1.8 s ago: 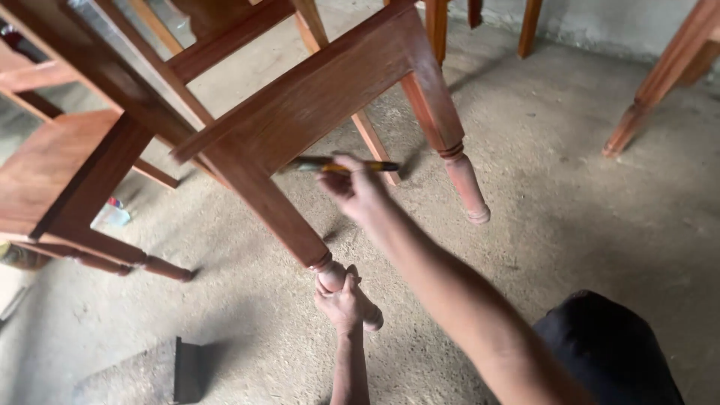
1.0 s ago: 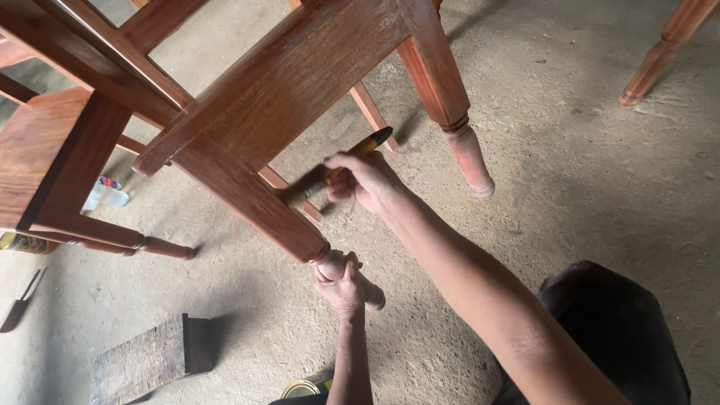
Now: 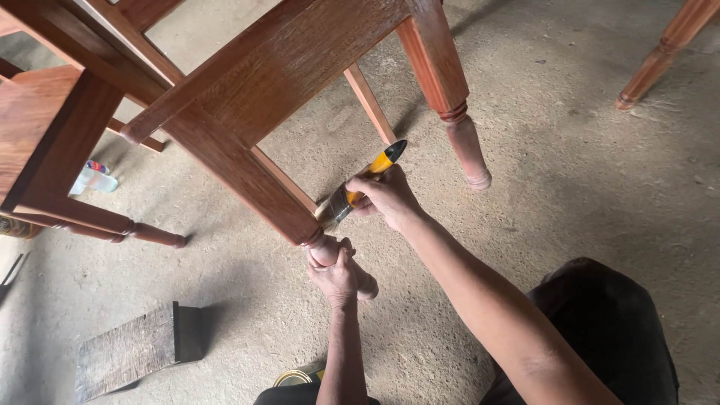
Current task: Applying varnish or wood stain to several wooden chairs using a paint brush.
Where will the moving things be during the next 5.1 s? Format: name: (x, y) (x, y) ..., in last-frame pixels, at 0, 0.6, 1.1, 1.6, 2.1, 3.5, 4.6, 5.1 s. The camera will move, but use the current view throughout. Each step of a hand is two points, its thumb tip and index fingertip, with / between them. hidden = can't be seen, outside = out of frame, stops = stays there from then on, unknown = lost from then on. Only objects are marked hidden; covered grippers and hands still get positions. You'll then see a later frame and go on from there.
paint brush with yellow handle: (358, 188) (360, 219) (300, 286) (261, 308) (226, 263) (336, 223) (364, 213) (415, 170)
wooden chair with glossy dark red seat: (276, 70) (293, 52) (267, 62) (261, 63) (228, 101) (255, 81) (291, 65) (282, 63)
left hand: (343, 245)/(328, 238) (341, 234)/(312, 228) (330, 250)/(321, 244) (326, 242)/(330, 234) (329, 265)/(317, 258) (329, 260)/(316, 253) (341, 248)/(323, 243) (342, 247)/(325, 243)
right hand: (346, 187)/(350, 189) (348, 212)/(351, 212) (296, 284)/(285, 276) (253, 309)/(248, 296) (228, 267)/(240, 262) (320, 234)/(319, 224) (359, 207)/(361, 212) (434, 162)/(425, 149)

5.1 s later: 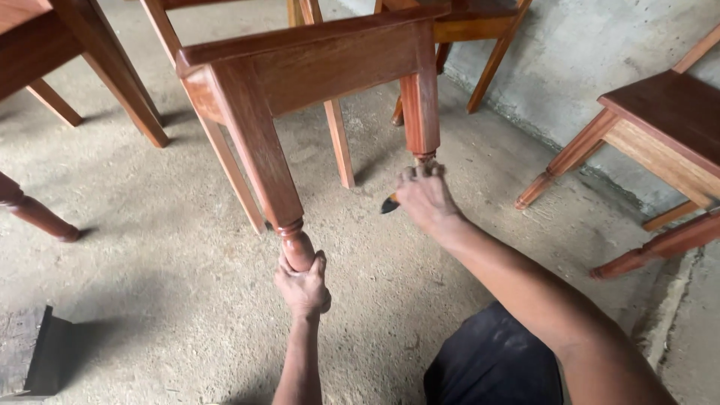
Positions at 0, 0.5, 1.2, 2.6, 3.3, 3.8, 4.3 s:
paint brush with yellow handle: (399, 195) (389, 196) (422, 200) (420, 181) (398, 245) (404, 250) (425, 256)
wooden chair with glossy dark red seat: (309, 68) (305, 63) (301, 53) (314, 73) (315, 74) (321, 80) (316, 84)
right hand: (418, 191)/(412, 178) (411, 199)/(406, 185) (414, 203)/(418, 201) (416, 181)/(422, 181) (406, 238)/(397, 228) (420, 239)/(410, 232) (432, 246)/(421, 238)

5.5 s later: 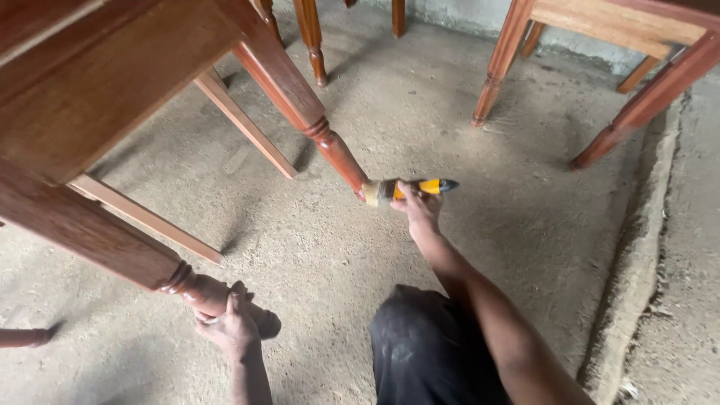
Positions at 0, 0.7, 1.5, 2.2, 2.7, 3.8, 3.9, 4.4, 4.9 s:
paint brush with yellow handle: (407, 190) (405, 189) (377, 151) (384, 120) (380, 131) (411, 177) (396, 173) (420, 204) (393, 214)
wooden chair with glossy dark red seat: (124, 84) (123, 87) (120, 92) (124, 96) (124, 100) (126, 99) (124, 97) (125, 96) (128, 106)
right hand: (401, 181)/(406, 182) (399, 183)/(403, 185) (372, 143)/(373, 151) (381, 112)/(379, 118) (369, 125)/(370, 132) (400, 176)/(406, 177) (383, 171)/(389, 173) (409, 200)/(412, 200) (383, 205)/(387, 205)

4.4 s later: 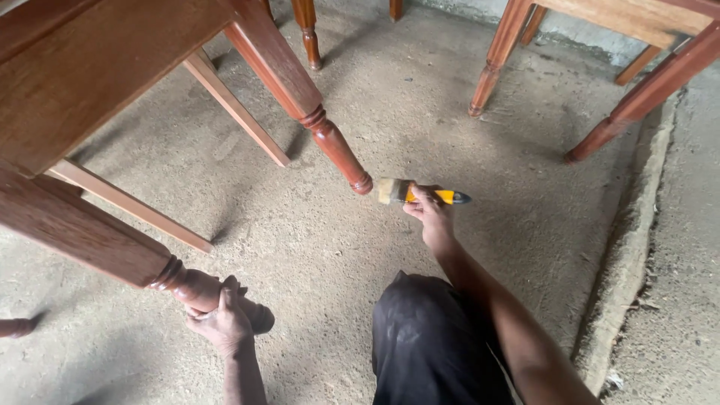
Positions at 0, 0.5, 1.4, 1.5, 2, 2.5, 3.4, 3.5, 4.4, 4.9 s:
paint brush with yellow handle: (421, 195) (393, 204) (311, 206) (321, 214) (316, 238) (320, 208) (329, 153) (336, 151) (463, 96) (484, 77)
wooden chair with glossy dark red seat: (112, 77) (116, 87) (120, 102) (116, 105) (111, 146) (124, 112) (130, 91) (132, 88) (171, 95) (242, 148)
left hand: (230, 280)/(206, 284) (233, 279)/(212, 277) (222, 281)/(204, 280) (216, 283)/(195, 276) (217, 283)/(200, 282) (222, 277)/(206, 275) (244, 278)/(226, 279) (244, 279)/(226, 279) (269, 283)/(261, 289) (322, 292)/(314, 294)
right hand: (410, 190)/(412, 190) (383, 195)/(387, 195) (315, 207)/(315, 202) (327, 213)/(330, 207) (302, 237)/(308, 239) (321, 200)/(318, 200) (329, 140)/(333, 142) (318, 150)/(325, 151) (461, 83)/(454, 92) (489, 61)/(483, 75)

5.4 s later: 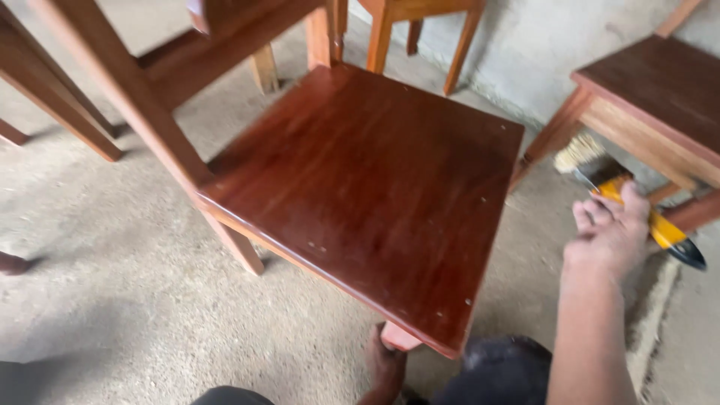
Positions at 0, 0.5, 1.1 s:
paint brush with yellow handle: (628, 200) (562, 225) (532, 253)
wooden chair with glossy dark red seat: (360, 191) (377, 177) (377, 190)
left hand: (408, 331)/(391, 319) (256, 240)/(299, 223) (221, 247)/(272, 220)
right hand: (633, 184)/(624, 186) (567, 203)/(550, 205) (561, 111)/(532, 115)

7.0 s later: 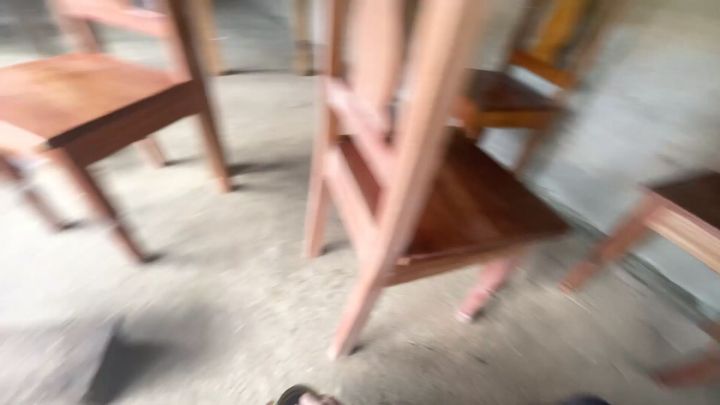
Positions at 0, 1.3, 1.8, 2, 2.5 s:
paint brush with yellow handle: hidden hidden (444, 374) (493, 357) (531, 332)

